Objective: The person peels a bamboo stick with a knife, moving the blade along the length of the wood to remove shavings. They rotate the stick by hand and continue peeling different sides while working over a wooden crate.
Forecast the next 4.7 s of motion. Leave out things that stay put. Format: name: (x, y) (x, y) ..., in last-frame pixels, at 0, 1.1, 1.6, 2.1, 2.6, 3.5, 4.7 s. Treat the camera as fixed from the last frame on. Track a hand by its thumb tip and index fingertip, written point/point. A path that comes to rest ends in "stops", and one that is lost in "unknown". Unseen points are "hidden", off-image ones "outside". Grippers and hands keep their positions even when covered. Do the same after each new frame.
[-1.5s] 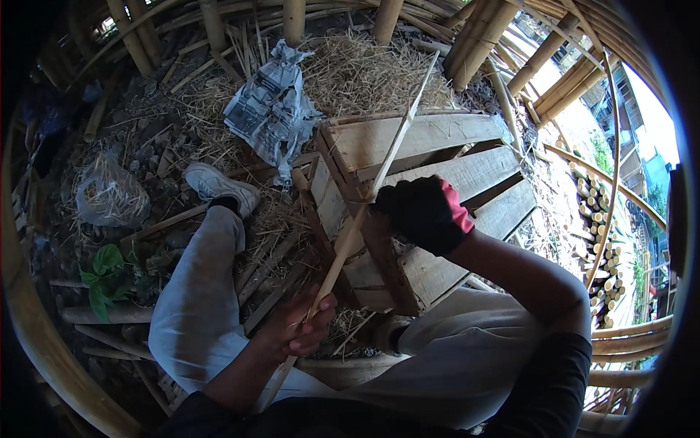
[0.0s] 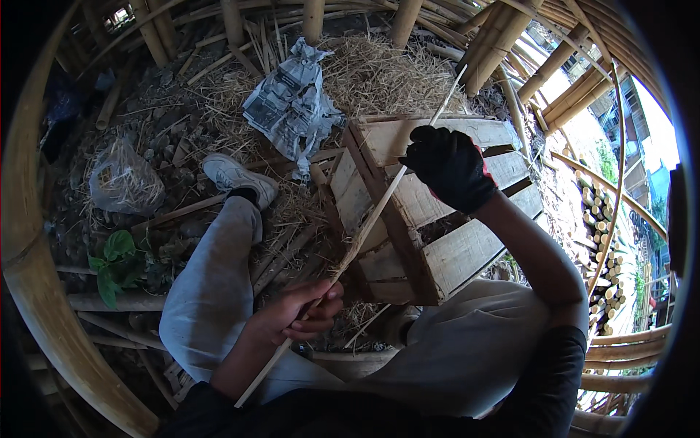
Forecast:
long thin bamboo stick: (370, 222) (372, 217) (366, 216) (362, 213) stops
small knife: (406, 161) (426, 150) (414, 121) (410, 124) (412, 129) (414, 129) (370, 174)
left hand: (325, 275)/(329, 298) (336, 285)/(343, 304) (325, 270)/(334, 293) (314, 263)/(320, 289) (313, 260)/(319, 285) stops
right hand: (417, 167)/(409, 158) (440, 153)/(435, 148) (419, 117)/(433, 136) (410, 116)/(421, 136) (415, 122)/(425, 140) (413, 129)/(425, 151) (385, 164)/(396, 177)

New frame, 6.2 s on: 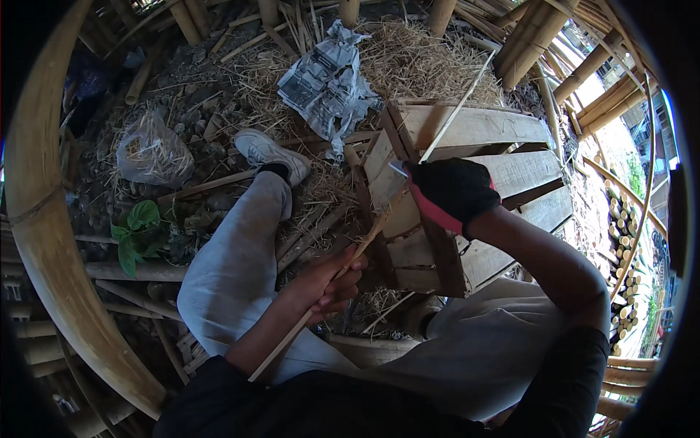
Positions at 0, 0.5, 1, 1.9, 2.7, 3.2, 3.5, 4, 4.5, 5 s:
long thin bamboo stick: (388, 212) (389, 210) (389, 208) (383, 203) (384, 203) (390, 210) (396, 204) (381, 206) (372, 198) (398, 208)
small knife: (405, 173) (429, 149) (445, 131) (431, 133) (419, 144) (410, 183) (411, 178) (405, 157) (418, 127) (481, 97)
left hand: (346, 242)/(352, 266) (352, 242)/(357, 268) (345, 245)/(351, 265) (336, 239)/(338, 257) (337, 238)/(340, 257) (353, 245)/(362, 268) (355, 242)/(363, 268) (351, 236)/(359, 262) (330, 245)/(335, 272) (346, 255)/(350, 283)
right hand: (412, 173)/(420, 179) (436, 162)/(438, 156) (447, 140)/(459, 163) (429, 140)/(450, 157) (416, 160)/(429, 172) (435, 190)/(436, 185) (436, 183)/(436, 178) (430, 154)/(432, 154) (441, 136)/(438, 131) (486, 94)/(487, 93)

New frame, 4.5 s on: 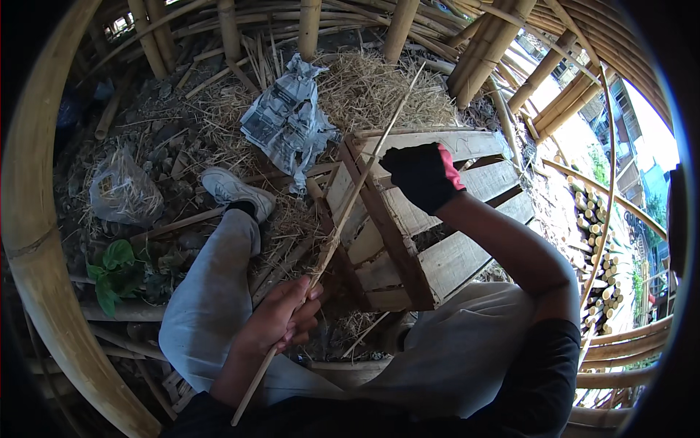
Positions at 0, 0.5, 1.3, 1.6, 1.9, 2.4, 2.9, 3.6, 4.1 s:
long thin bamboo stick: (339, 227) (364, 233) (371, 208) (370, 211) (369, 212) (370, 211) (376, 182) (402, 132) (385, 106)
small knife: (377, 157) (437, 120) (429, 101) (440, 111) (439, 98) (421, 88) hidden hidden hidden
left hand: (305, 272)/(312, 297) (320, 281)/(326, 306) (336, 275)/(338, 283) (335, 274)/(337, 286) (336, 276)/(340, 288) (346, 286)/(343, 290) (340, 276)/(338, 261) (346, 220)/(322, 170) (373, 125)/(382, 141)
right hand: (400, 163)/(397, 158) (442, 117)/(442, 116) (431, 113)/(432, 114) (447, 107)/(446, 114) (434, 105)/(436, 110) (422, 84)/(432, 92) (415, 97)/(412, 79) (425, 85)/(410, 94) (435, 95)/(417, 104)

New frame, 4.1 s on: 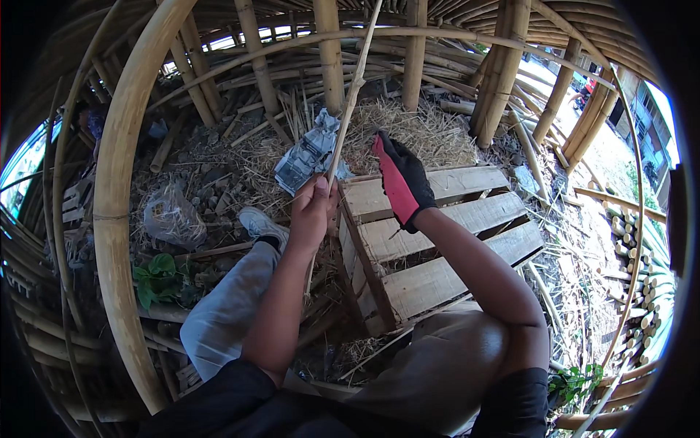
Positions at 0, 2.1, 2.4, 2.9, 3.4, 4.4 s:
long thin bamboo stick: (336, 159) (322, 158) (327, 166) (332, 166) (337, 167) (348, 178)
small knife: hidden (336, 124) (333, 132) (362, 136) (352, 135) (374, 136)
left hand: (325, 174)/(338, 185) (328, 182)/(314, 163) (325, 185)/(320, 162) (327, 186)/(330, 169) (331, 181)/(337, 179) (329, 194)/(345, 217)
right hand: (380, 143)/(378, 152) (333, 131)/(335, 166) (328, 140)/(328, 163) (346, 158)/(348, 173) (342, 148)/(344, 146) (365, 141)/(364, 165)

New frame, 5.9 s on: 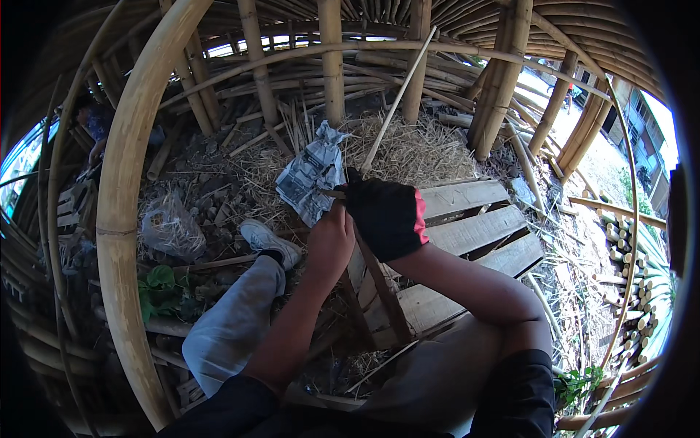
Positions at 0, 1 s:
long thin bamboo stick: (342, 206) (314, 185)
left hand: (346, 212)/(341, 202) (318, 194)/(317, 193)
right hand: (352, 191)/(357, 190) (324, 206)/(319, 193)

